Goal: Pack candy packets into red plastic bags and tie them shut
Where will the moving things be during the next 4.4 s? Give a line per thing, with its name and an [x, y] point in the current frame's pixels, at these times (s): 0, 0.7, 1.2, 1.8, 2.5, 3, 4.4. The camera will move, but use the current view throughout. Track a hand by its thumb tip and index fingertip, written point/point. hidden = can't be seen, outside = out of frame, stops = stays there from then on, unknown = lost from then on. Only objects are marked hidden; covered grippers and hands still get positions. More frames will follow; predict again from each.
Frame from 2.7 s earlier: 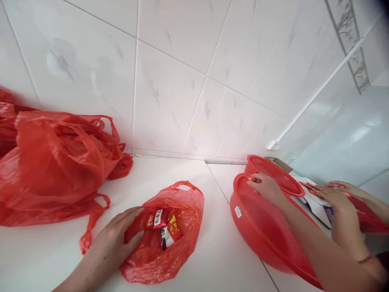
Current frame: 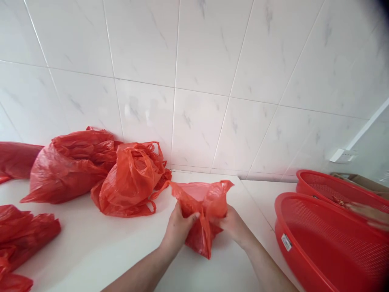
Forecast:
red plastic bag with candy: [202, 215] [188, 214] [196, 221] [193, 230] [183, 254] [196, 252] [195, 256]
left hand: [201, 213]/[195, 204] [173, 199]/[179, 206] [171, 201]/[180, 201] [175, 206]/[183, 212] [191, 221]/[182, 235] [204, 255]/[197, 210] [197, 235]/[197, 241]

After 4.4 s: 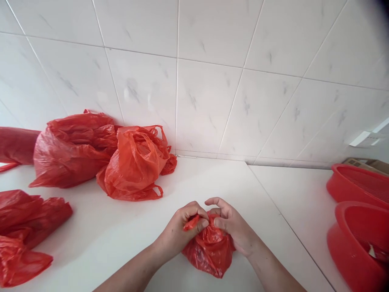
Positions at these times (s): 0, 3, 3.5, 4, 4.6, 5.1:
red plastic bag with candy: [208, 245] outside [3, 242] [3, 238] stops
thin red plastic bag: hidden hidden hidden hidden [201, 186] [211, 201]
left hand: [207, 220]/[206, 226] outside/[23, 252] outside/[42, 230] [155, 211]/[168, 201] [195, 200]/[199, 202] [185, 197]/[183, 202]
right hand: [211, 221]/[207, 206] [239, 193]/[234, 195] [237, 195]/[234, 195] [234, 195]/[232, 195] [227, 197]/[228, 189] [228, 199]/[228, 191]

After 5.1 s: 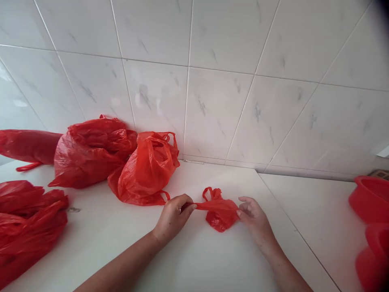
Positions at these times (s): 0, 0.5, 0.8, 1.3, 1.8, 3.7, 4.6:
thin red plastic bag: [220, 211] [222, 213] [217, 226] [218, 217] [220, 198] [208, 223] [222, 234]
left hand: [193, 205]/[191, 210] [216, 243]/[227, 227] [205, 220]/[205, 201] [187, 203]/[191, 202] [185, 195]/[180, 197] unknown
right hand: [238, 210]/[238, 200] [233, 209]/[228, 212] [231, 207]/[226, 212] [233, 216]/[232, 217] [259, 199]/[259, 204] [244, 240]/[235, 235] [237, 230]/[228, 219]

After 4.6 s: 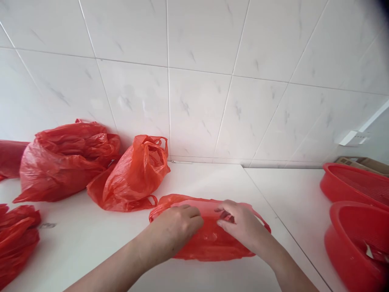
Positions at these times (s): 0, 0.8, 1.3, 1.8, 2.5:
thin red plastic bag: [208, 230] [203, 228] [207, 221] [206, 234] [204, 231]
left hand: [187, 226]/[194, 235] [162, 187]/[165, 175] [147, 181]/[150, 178] [192, 232]/[197, 231] [176, 215]/[183, 201]
right hand: [222, 225]/[214, 215] [219, 242]/[215, 205] [221, 228]/[217, 200] [224, 250]/[212, 242] [218, 210]/[215, 203]

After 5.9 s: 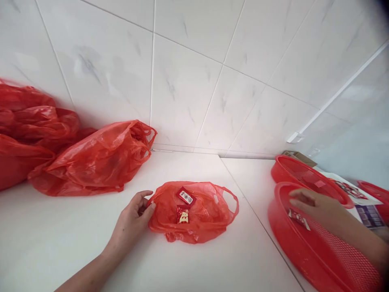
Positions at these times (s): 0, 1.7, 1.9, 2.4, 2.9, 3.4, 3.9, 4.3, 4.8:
thin red plastic bag: [191, 213] hidden [190, 212] [185, 214] [190, 212] [192, 215] [197, 205] [206, 211] [210, 238]
handful of red and gold candy packets: [298, 219] hidden [296, 194] [192, 210] [188, 211] [188, 211] hidden hidden hidden

